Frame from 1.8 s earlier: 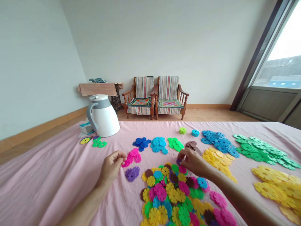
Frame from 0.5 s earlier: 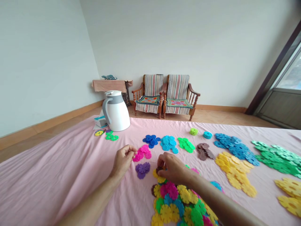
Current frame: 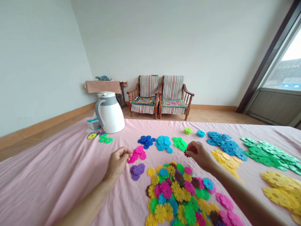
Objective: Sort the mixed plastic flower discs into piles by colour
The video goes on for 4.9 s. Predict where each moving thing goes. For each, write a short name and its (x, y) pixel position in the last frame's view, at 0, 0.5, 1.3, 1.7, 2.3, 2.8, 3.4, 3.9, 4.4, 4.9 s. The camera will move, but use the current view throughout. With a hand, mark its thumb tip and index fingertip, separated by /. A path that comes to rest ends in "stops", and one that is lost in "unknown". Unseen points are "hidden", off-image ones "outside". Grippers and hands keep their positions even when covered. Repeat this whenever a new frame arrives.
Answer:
brown flower disc: (195, 182) (195, 182) (202, 151) hidden hidden hidden hidden hidden hidden hidden
brown flower disc: (179, 177) (179, 177) (179, 177) (179, 177) (183, 174) (198, 151) hidden hidden hidden hidden
brown flower disc: (173, 166) (173, 166) (173, 166) (173, 166) (173, 166) (173, 166) (175, 166) (176, 166) (198, 151) hidden
green flower disc: (180, 168) (180, 168) (180, 168) (180, 168) (180, 168) (180, 168) (180, 168) (180, 168) (180, 168) (183, 161)
right hand: (187, 152)/(187, 153) (202, 175)/(200, 174) (205, 151)/(206, 151) (193, 163)/(192, 165) (187, 178)/(184, 175) (201, 152)/(199, 152) (180, 171)/(171, 166) (182, 166)/(181, 166) (199, 153)/(197, 153) (186, 164)/(187, 166)

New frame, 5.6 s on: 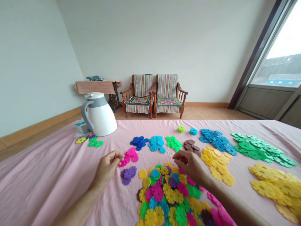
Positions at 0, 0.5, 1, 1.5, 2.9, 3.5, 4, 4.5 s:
green flower disc: (159, 166) (159, 166) (159, 166) (159, 168) (176, 149) hidden hidden hidden
green flower disc: hidden hidden hidden hidden (159, 168) (160, 168) (164, 165) (176, 149)
right hand: (176, 160)/(173, 161) (162, 178)/(152, 180) (161, 179)/(158, 178) (164, 169)/(161, 173) (179, 150)/(177, 150) (160, 170)/(155, 168) (166, 161)/(165, 163) (177, 148)/(175, 148)

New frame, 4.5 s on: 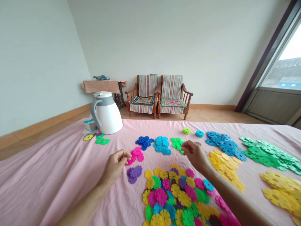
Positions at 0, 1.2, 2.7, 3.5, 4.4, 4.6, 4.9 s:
light blue flower disc: hidden (163, 178) (167, 158) hidden hidden hidden hidden
green flower disc: (156, 182) (156, 182) (156, 182) (156, 180) (182, 149) hidden hidden
left hand: (127, 159)/(130, 158) (127, 159)/(131, 158) (128, 160)/(131, 159) (128, 160)/(132, 159) (127, 159)/(131, 159) (127, 159)/(131, 159) (134, 163)/(139, 165)
right hand: (183, 149)/(181, 150) (165, 179)/(163, 178) (170, 159)/(170, 158) (160, 185)/(156, 181) (186, 148)/(184, 148) (190, 161)/(189, 164) (207, 173)/(206, 174)

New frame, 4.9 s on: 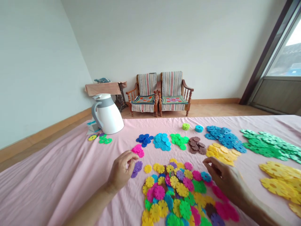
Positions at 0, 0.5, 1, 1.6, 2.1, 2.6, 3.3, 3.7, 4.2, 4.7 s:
pile of mixed flower discs: (177, 195) (177, 195) (177, 195) (177, 195) (175, 195) (177, 194) (185, 190) stops
left hand: (133, 159)/(138, 160) (148, 169)/(152, 166) (148, 168)/(150, 168) (152, 170)/(157, 164) outside/(144, 180) (159, 198)/(167, 172) (164, 169)/(172, 166) (157, 168)/(164, 164) (159, 169)/(163, 168) (168, 173)/(173, 171)
right hand: (204, 165)/(203, 167) (205, 168)/(206, 174) (208, 174)/(204, 173) (198, 179)/(191, 176) (198, 188)/(191, 164) (196, 207)/(182, 180) (200, 175)/(195, 177) (202, 175)/(203, 181) (200, 168)/(193, 162) (200, 170)/(196, 169)

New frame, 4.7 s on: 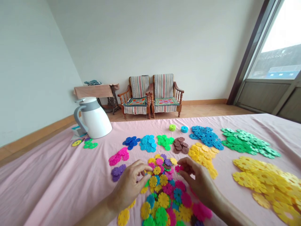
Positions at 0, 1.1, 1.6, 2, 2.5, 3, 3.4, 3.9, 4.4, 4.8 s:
pink flower disc: hidden (152, 167) (152, 167) (127, 151) hidden hidden hidden hidden hidden hidden
pink flower disc: hidden (160, 161) (160, 161) (160, 161) (160, 161) (159, 161) (124, 150) hidden hidden hidden
pink flower disc: hidden hidden hidden hidden hidden hidden hidden hidden (160, 166) (118, 148)
left hand: (149, 175)/(154, 173) (135, 160)/(139, 157) (151, 170)/(155, 168) (125, 152)/(127, 155) (149, 160)/(154, 159) (160, 162)/(162, 163) (122, 152)/(125, 153) (155, 170)/(161, 165) (159, 164)/(163, 166) (122, 149)/(124, 151)
right hand: (180, 170)/(177, 169) (186, 173)/(189, 179) (186, 174)/(188, 179) stops

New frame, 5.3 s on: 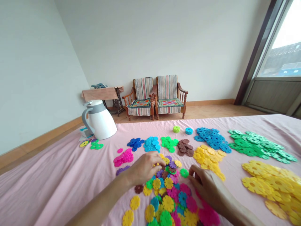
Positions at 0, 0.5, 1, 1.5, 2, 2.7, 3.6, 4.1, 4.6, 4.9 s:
pink flower disc: (172, 165) (172, 167) (170, 162) (124, 149) hidden hidden hidden hidden hidden hidden
yellow flower disc: hidden hidden hidden hidden hidden hidden (179, 184) (179, 184) (181, 183) (198, 161)
left hand: (157, 163)/(161, 165) (173, 176)/(176, 173) (166, 159)/(169, 163) (126, 150)/(129, 150) (151, 168)/(155, 169) (148, 166)/(153, 166) (137, 157)/(141, 158) (111, 156)/(113, 156) stops
right hand: (190, 176)/(192, 181) (191, 175)/(192, 180) (192, 176)/(192, 180) (191, 176)/(193, 181) (189, 175)/(189, 178) (174, 170)/(166, 173) (173, 154)/(173, 155) (199, 167)/(197, 169) (179, 185)/(178, 189) (197, 164)/(194, 164)

